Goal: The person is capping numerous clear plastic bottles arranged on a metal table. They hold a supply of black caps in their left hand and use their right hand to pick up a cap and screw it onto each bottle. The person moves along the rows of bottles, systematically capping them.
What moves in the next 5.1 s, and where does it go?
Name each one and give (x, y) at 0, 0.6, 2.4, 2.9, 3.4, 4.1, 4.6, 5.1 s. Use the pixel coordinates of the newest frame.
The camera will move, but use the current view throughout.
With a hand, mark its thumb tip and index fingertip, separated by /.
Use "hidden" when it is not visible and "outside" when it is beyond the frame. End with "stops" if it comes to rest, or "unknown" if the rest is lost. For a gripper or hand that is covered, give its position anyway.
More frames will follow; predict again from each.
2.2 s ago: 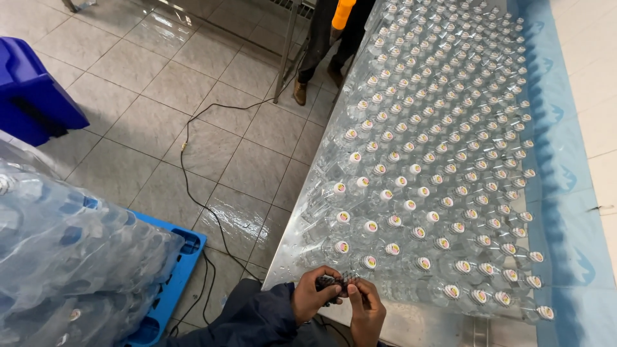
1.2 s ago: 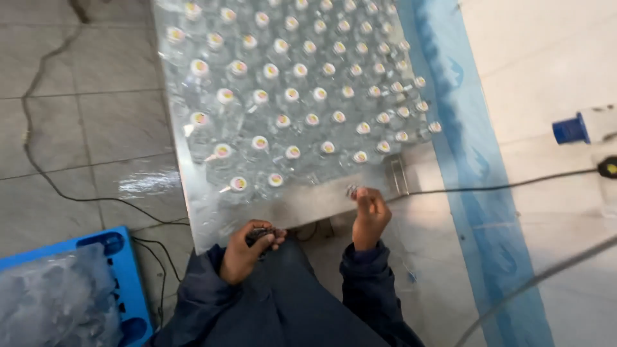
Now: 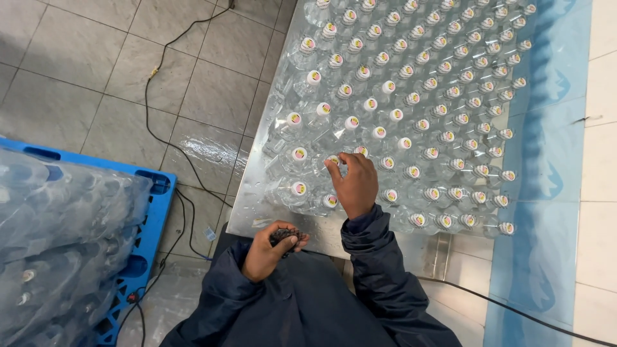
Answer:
bundle of black-patterned cap seals: (284, 236) (263, 231) hidden hidden (266, 247) (245, 243) (235, 243) (230, 242)
clear printed cap seal: hidden hidden hidden hidden hidden (314, 150) (301, 153) (311, 150)
left hand: (297, 236)/(300, 230) (279, 227)/(279, 217) unknown
right hand: (325, 162)/(339, 160) (316, 194)/(333, 183) outside outside unknown

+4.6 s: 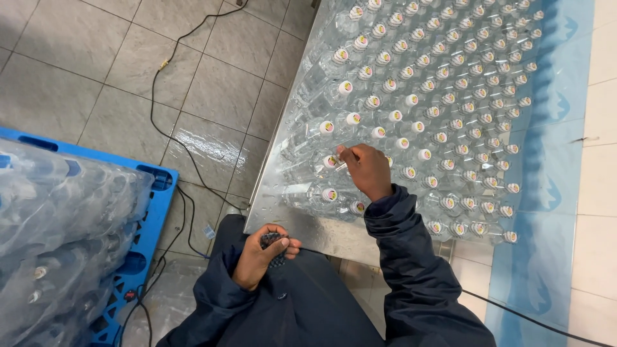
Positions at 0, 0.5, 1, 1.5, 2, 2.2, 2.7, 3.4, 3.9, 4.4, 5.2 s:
bundle of black-patterned cap seals: (273, 246) (269, 245) (270, 244) (272, 245) (273, 246) (269, 242) (265, 231) (298, 209) (271, 208) (271, 204) (296, 209)
clear printed cap seal: hidden hidden hidden hidden hidden hidden hidden (319, 185) (339, 126) (329, 130) (327, 127)
left hand: (284, 241)/(287, 232) (282, 241)/(284, 235) (283, 240)/(286, 234) (285, 240)/(288, 233) (284, 240)/(287, 233) (280, 233)/(278, 227) (271, 227)/(269, 210) (309, 204)/(308, 193) (280, 202)/(280, 193) (281, 198)/(280, 189) (308, 199)/(307, 194)
right hand: (340, 151)/(348, 168) (350, 150)/(361, 166) (346, 149)/(359, 166) (341, 152)/(348, 161) (325, 170)/(336, 155) (323, 170)/(336, 157) (321, 170)/(337, 166) (326, 185)/(325, 181) (339, 117)/(349, 130) (318, 131)/(333, 124) (386, 131)/(387, 140)

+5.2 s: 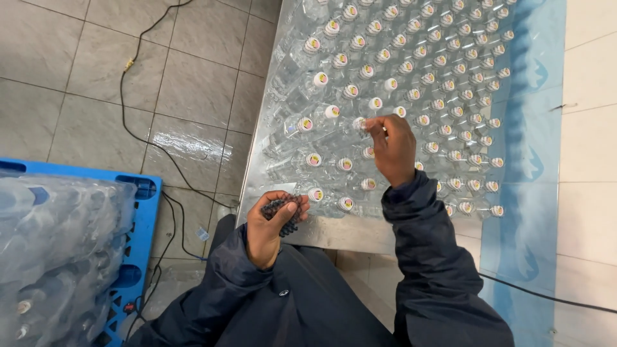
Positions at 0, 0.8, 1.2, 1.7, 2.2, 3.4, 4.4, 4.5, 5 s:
bundle of black-patterned cap seals: (281, 214) (254, 214) (282, 191) (263, 204) (253, 204) (281, 217) (262, 221) (263, 223) (265, 226)
clear printed cap seal: (362, 126) (333, 113) stops
clear printed cap seal: hidden hidden (291, 168) (335, 79) (322, 82) stops
clear printed cap seal: hidden hidden hidden hidden hidden (381, 116) (360, 122) stops
left hand: (293, 203)/(291, 197) (259, 210)/(252, 196) (291, 182)/(286, 171) (270, 193)/(267, 185) (259, 191)/(256, 183) (290, 206)/(288, 198) (266, 208)/(263, 201) (266, 210)/(263, 202) (270, 221)/(267, 206)
right hand: (366, 122)/(368, 131) (322, 117)/(339, 111) (295, 173)/(297, 161) (342, 74)/(349, 87) (318, 79)/(334, 91) (383, 110)/(386, 122) (356, 127)/(361, 117) (356, 125)/(361, 117) (347, 127)/(354, 118)

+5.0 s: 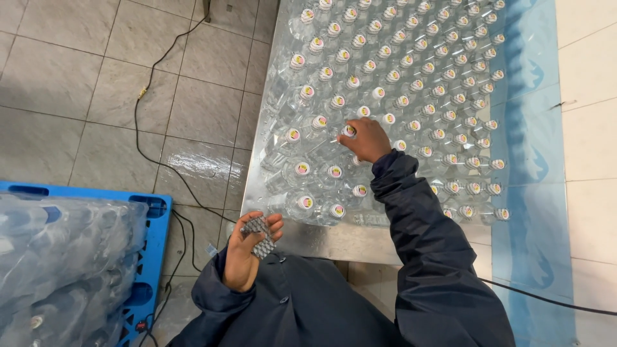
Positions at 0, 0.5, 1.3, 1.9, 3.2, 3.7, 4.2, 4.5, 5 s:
bundle of black-patterned cap seals: (258, 236) (258, 249) (272, 237) (325, 230) (292, 229) (290, 229) (286, 233) (295, 234) (333, 229)
clear printed cap seal: hidden hidden hidden (356, 225) (382, 141) (377, 139) stops
left hand: (262, 232)/(260, 216) (264, 244)/(262, 228) (284, 234)/(276, 217) (337, 230)/(335, 219) (302, 226)/(301, 211) (301, 226)/(300, 212) (297, 227)/(294, 215) (300, 232)/(301, 216) (352, 225)/(348, 217)
right hand: (339, 137)/(347, 128) (339, 138)/(342, 117) (340, 151)/(354, 119) (356, 214)/(354, 213) (381, 139)/(386, 152) (371, 143)/(379, 135) (368, 145)/(374, 131) (368, 147)/(379, 127) (349, 216)/(346, 207)

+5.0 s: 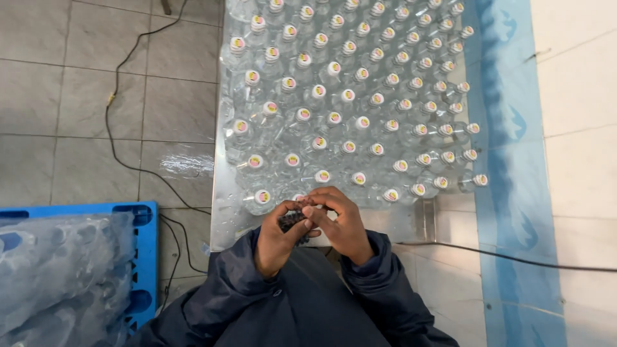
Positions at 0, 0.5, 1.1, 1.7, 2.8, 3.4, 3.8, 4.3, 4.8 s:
bundle of black-patterned cap seals: (293, 225) (287, 234) (274, 232) (309, 229) (274, 250) (242, 258) (228, 259) (212, 262) (203, 273)
clear printed cap seal: (303, 208) (383, 126) (365, 123) stops
left hand: (312, 218)/(309, 210) (297, 228)/(299, 218) (285, 227)/(287, 215) (326, 226)/(323, 217) (286, 241)/(281, 237) (249, 243)/(247, 240) (232, 244)/(230, 239) (218, 248)/(216, 244) (206, 260)/(207, 253)
right hand: (305, 210)/(303, 200) (383, 120)/(393, 136) (357, 120)/(373, 132) (337, 211)/(336, 198) (352, 83)/(367, 100) (340, 92)/(356, 100) (341, 93)/(346, 83) (346, 101)/(355, 79) (340, 106)/(344, 85)

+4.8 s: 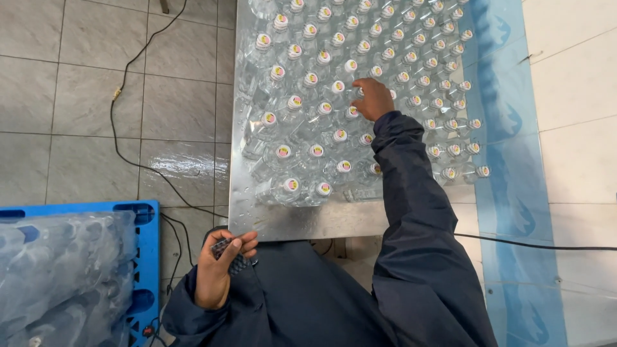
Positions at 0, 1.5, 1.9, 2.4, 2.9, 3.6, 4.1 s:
bundle of black-patterned cap seals: (232, 254) (261, 153) (227, 150) (200, 145) (201, 144) (211, 150) (232, 155)
clear printed cap seal: (360, 91) (354, 76) stops
clear printed cap seal: hidden (294, 146) (309, 110) (361, 89) (344, 89) (329, 72) (329, 72)
left hand: (236, 242)/(235, 236) (277, 157)/(280, 143) (244, 152)/(250, 144) (217, 144)/(223, 136) (216, 142)/(223, 135) (217, 145)/(225, 130) (251, 156)/(248, 149)
right hand: (352, 102)/(357, 82) (298, 154)/(302, 133) (312, 108)/(315, 116) (361, 85)/(367, 106) (336, 86)/(349, 100) (310, 103)/(330, 95) (252, 144)/(255, 136)

